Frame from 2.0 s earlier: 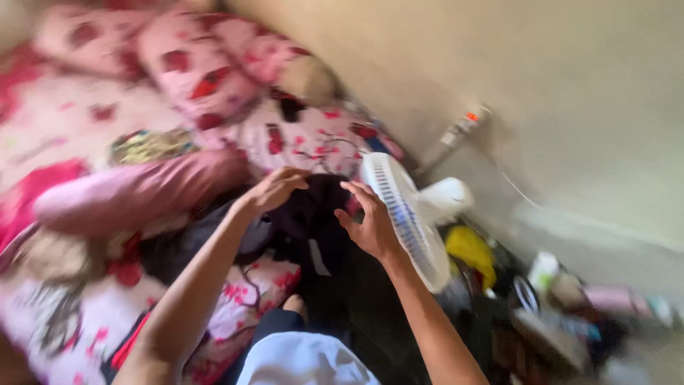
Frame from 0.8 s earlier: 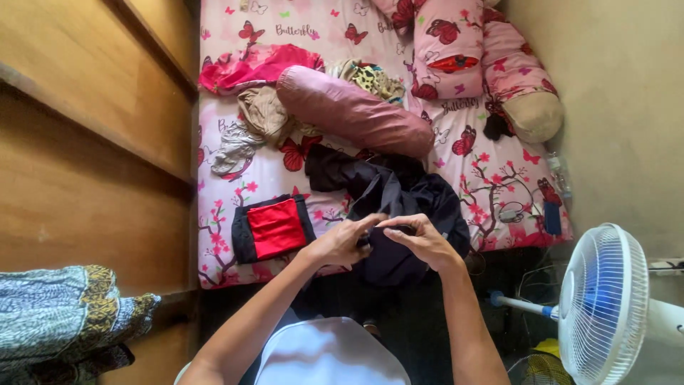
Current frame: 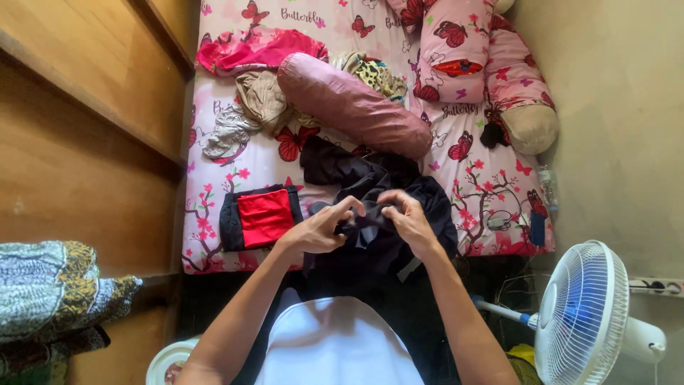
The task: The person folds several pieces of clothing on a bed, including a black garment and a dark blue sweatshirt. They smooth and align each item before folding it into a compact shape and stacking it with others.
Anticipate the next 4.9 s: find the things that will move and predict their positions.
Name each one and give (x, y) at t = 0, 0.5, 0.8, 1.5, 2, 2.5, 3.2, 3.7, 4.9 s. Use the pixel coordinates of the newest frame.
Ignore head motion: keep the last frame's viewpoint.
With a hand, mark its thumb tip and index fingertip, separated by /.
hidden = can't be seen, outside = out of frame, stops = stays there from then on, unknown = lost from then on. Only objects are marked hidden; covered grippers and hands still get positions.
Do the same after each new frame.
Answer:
black long garment: (363, 219) (362, 208) (357, 209) (381, 232) (388, 224) (383, 215) (338, 171) (307, 158) (309, 150)
left hand: (341, 240)/(361, 216) (340, 227)/(342, 215) (319, 217)/(325, 206) (327, 245)/(334, 234) (359, 220)/(364, 209) (352, 184)/(354, 172) (216, 140)/(219, 105) (54, 24)/(67, 9) (110, 95)/(101, 108)
right hand: (384, 211)/(375, 199) (360, 229)/(358, 220) (380, 216)/(376, 213) (422, 223)/(423, 206) (422, 225)/(425, 211) (425, 226)/(424, 202) (456, 199)/(452, 195) (441, 213)/(445, 208) (460, 156)/(463, 150)

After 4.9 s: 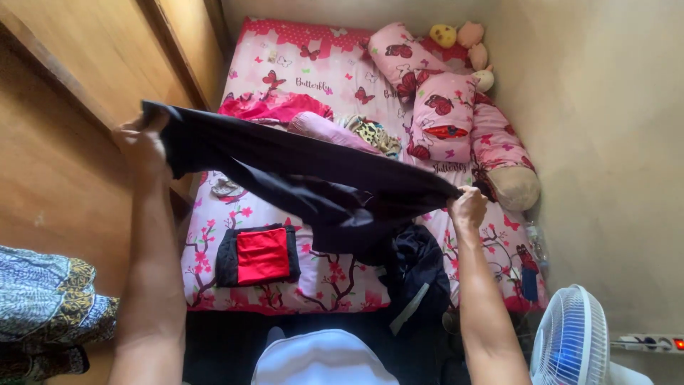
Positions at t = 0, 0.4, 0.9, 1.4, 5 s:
black long garment: (321, 176) (301, 165) (334, 122) (309, 175) hidden
left hand: (170, 115)/(161, 124) (94, 90)/(64, 86) (75, 58)/(94, 49) (63, 75)/(76, 73) unknown
right hand: (453, 195)/(456, 191) (473, 193)/(470, 185) (538, 126)/(543, 121) (491, 192)/(492, 190) unknown

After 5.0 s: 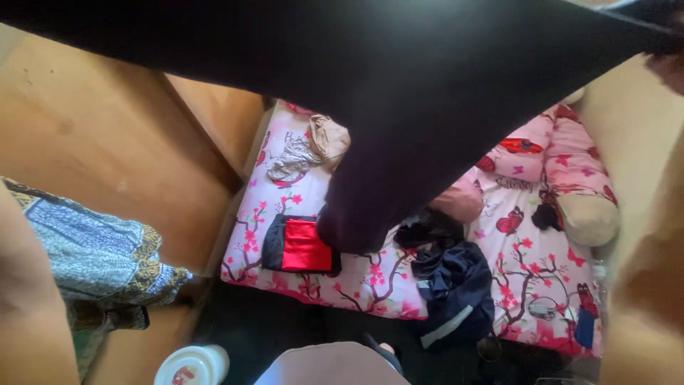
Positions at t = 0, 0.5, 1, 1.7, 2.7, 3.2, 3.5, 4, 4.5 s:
black long garment: hidden (391, 146) (392, 199) (399, 222) (426, 245) (425, 245) (428, 246) (427, 248) (442, 258)

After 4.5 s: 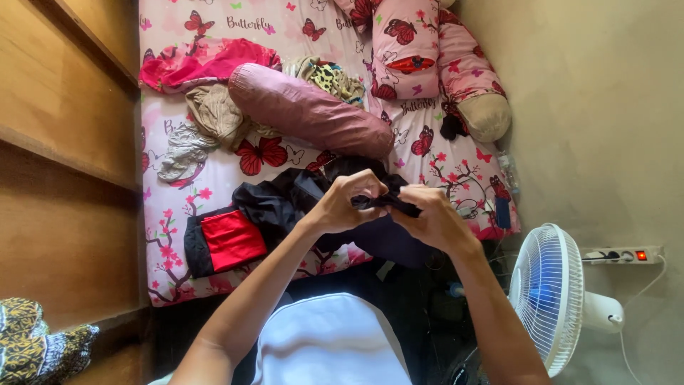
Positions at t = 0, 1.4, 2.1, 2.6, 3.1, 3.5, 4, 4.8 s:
black long garment: (358, 227) (399, 219) (319, 246) (289, 252) (325, 238) (369, 200) (435, 154) (449, 122)
left hand: (385, 212)/(378, 196) (341, 217)/(327, 214) (327, 232)/(334, 215) (291, 222)/(299, 226) (305, 219)/(320, 214) (343, 219)/(329, 221) (351, 221)/(334, 227) (349, 237)/(330, 247)
right hand: (385, 214)/(398, 211) (567, 176)/(586, 154) (340, 227)/(339, 209) (300, 235)/(303, 218) (332, 220)/(337, 210) (398, 184)/(396, 175) (508, 96)/(510, 80) (573, 22)/(589, 5)

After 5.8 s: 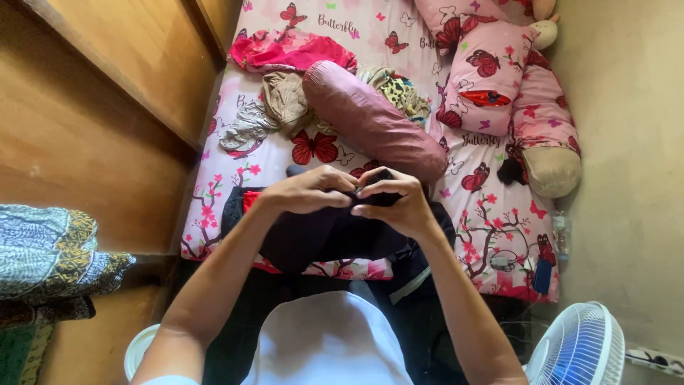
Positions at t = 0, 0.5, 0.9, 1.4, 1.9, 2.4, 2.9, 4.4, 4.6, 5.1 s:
black long garment: (331, 230) (318, 234) (354, 219) (406, 194) (435, 182) (392, 201) (312, 235) (313, 226) (311, 234) (316, 239)
left hand: (354, 200)/(349, 212) (315, 197)/(317, 206) (326, 198)/(322, 203) (356, 228)/(339, 223) (294, 208)/(299, 203) (272, 185)/(277, 181) (332, 195)/(322, 200) (306, 182)/(311, 169) (302, 194)/(308, 171) (289, 200)/(305, 167)
right hand: (351, 213)/(357, 199) (322, 209)/(328, 201) (371, 184)/(375, 184) (431, 136)/(431, 147) (567, 116)/(571, 122) (448, 191)/(452, 186) (335, 212)/(341, 202) (345, 215)/(359, 231) (347, 216)/(359, 231) (349, 219)/(359, 233)

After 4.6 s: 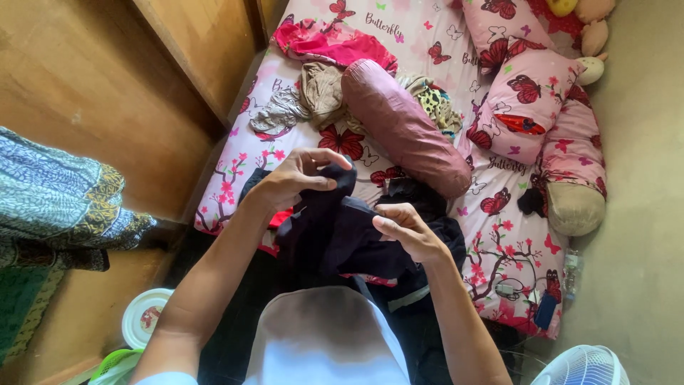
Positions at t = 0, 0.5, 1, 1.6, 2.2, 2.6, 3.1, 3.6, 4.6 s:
black long garment: (340, 230) (343, 236) (350, 226) (347, 239) (352, 245) (347, 233) (347, 235) (344, 230) (350, 235)
left hand: (340, 189)/(349, 168) (325, 193)/(347, 163) (340, 178)/(342, 151) (360, 211)/(370, 195) (365, 212)/(367, 211) (348, 199)/(347, 205) (354, 202)/(350, 200) (352, 201)/(365, 191) (351, 212)/(359, 205)
right hand: (376, 219)/(385, 235) (377, 222)/(384, 237) (387, 215)/(390, 230) (389, 214)/(390, 228) (390, 219)/(391, 233) (375, 220)/(382, 236) (351, 215)/(355, 200) (371, 204)/(366, 207) (364, 209)/(365, 208)

